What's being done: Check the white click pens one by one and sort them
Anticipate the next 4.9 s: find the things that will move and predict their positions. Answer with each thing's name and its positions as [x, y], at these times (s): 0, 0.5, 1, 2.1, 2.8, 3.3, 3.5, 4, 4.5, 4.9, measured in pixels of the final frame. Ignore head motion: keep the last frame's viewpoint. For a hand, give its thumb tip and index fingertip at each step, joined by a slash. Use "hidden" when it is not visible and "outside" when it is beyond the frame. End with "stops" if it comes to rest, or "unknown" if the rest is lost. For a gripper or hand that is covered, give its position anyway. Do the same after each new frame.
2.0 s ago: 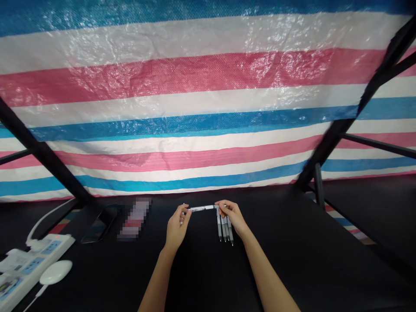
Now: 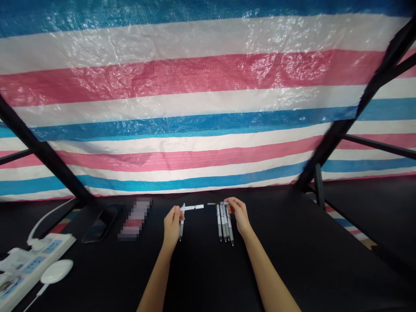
white click pen with grey grip: [199, 207] [200, 207] [204, 209] [205, 208] [207, 210] [207, 208] [206, 209] [207, 210] stops
left hand: [178, 205]/[182, 217] [179, 205]/[183, 217] [184, 207]/[187, 218] [186, 208]/[187, 221] [188, 211]/[191, 209] [183, 207]/[188, 212] [185, 207]/[186, 220] [189, 210]/[189, 217] [190, 211]/[193, 212] [191, 213]/[195, 214]
right hand: [228, 198]/[225, 202] [227, 198]/[223, 203] [212, 208]/[211, 206] [214, 209]/[213, 206] [216, 203]/[216, 218] [216, 204]/[217, 214] [213, 208]/[214, 212] [215, 205]/[217, 213] [218, 201]/[221, 219] [219, 200]/[223, 220]

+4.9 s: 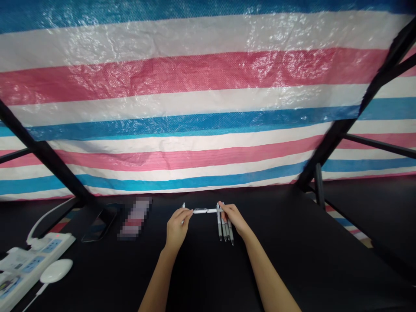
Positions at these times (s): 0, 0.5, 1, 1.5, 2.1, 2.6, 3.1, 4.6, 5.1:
white click pen with grey grip: [209, 211] [210, 210] [209, 211] [208, 210] [196, 213] [189, 221] [193, 230] [188, 225] [189, 227]
left hand: [191, 213]/[195, 213] [193, 213]/[195, 213] [191, 212]/[193, 210] [190, 210]/[189, 207] [184, 205]/[182, 201] [182, 205]/[176, 196] [190, 209]/[191, 202] [185, 206]/[184, 198] [186, 208]/[186, 202]
right hand: [219, 200]/[223, 220] [219, 200]/[223, 218] [218, 202]/[222, 219] [217, 202]/[220, 219] [203, 209]/[206, 227] [213, 201]/[211, 217] [235, 194]/[232, 203] stops

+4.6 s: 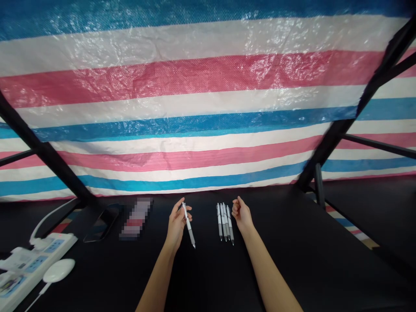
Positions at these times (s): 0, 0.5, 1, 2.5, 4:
white click pen with grey grip: [188, 224] [189, 227] [187, 226] [180, 218] [180, 209]
white click pen with grey grip: [230, 225] [230, 225] [230, 225] [230, 225] [222, 206]
left hand: [186, 206]/[184, 198] [187, 208]/[187, 202] [185, 206]/[184, 199] [186, 212]/[182, 202] [196, 213]/[196, 203]
right hand: [237, 194]/[235, 202] [236, 195]/[235, 202] [236, 195]/[235, 202] [227, 211]/[227, 212] [223, 205]/[214, 199]

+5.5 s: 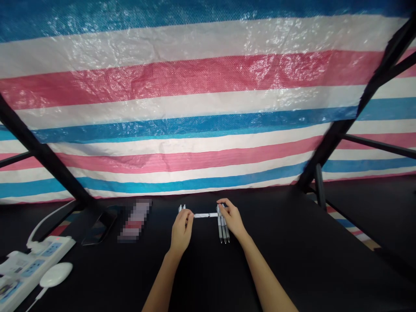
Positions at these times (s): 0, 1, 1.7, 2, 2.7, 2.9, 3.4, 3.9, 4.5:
white click pen with grey grip: [211, 215] [211, 213] [212, 214] [211, 213] [211, 214] [209, 214] [201, 213] [200, 213] [208, 216]
left hand: [191, 213]/[194, 217] [193, 215]/[195, 210] [193, 215]/[195, 222] [193, 215]/[196, 219] [191, 214]/[193, 220] [188, 213]/[191, 221] [178, 209]/[181, 221] [177, 209]/[179, 222] [188, 211]/[189, 223]

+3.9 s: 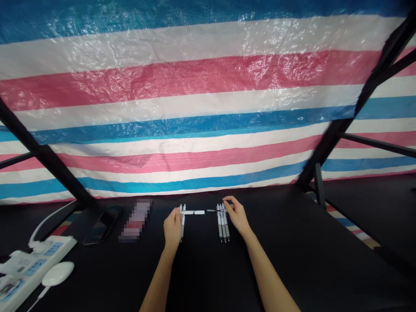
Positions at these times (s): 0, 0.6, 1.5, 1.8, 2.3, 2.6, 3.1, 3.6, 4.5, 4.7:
white click pen with grey grip: [200, 212] [207, 215] [209, 213] [209, 214] [210, 214] [211, 212] [211, 213] [210, 214] [205, 210] [205, 210]
left hand: [178, 208]/[179, 221] [188, 211]/[189, 222] [191, 211]/[191, 223] [192, 211]/[191, 223] [193, 212]/[194, 221] [195, 213]/[195, 210] [192, 212]/[193, 222] [192, 212]/[192, 224] [187, 209]/[188, 215] [187, 209]/[189, 215]
right hand: [224, 202]/[223, 202] [218, 205]/[216, 206] [219, 204]/[217, 205] [219, 204]/[217, 205] [219, 204]/[218, 206] [221, 204]/[219, 204] [219, 204]/[218, 205] [219, 205]/[217, 205] [218, 208]/[216, 210] [219, 210]/[218, 209]

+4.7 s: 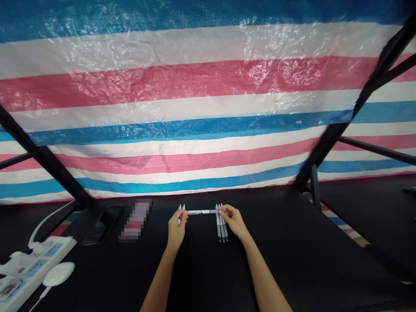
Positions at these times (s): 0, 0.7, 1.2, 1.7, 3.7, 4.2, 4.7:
white click pen with grey grip: [204, 211] [206, 211] [208, 213] [193, 219] [184, 231] [182, 228] [174, 224]
left hand: [187, 211]/[188, 216] [187, 211]/[189, 217] [190, 213]/[192, 219] [187, 210]/[176, 200] [184, 213]/[180, 200] [183, 211]/[176, 199] [177, 214]/[174, 208]
right hand: [218, 211]/[218, 211] [220, 207]/[221, 217] [222, 204]/[230, 218] [203, 226]/[204, 239] unknown

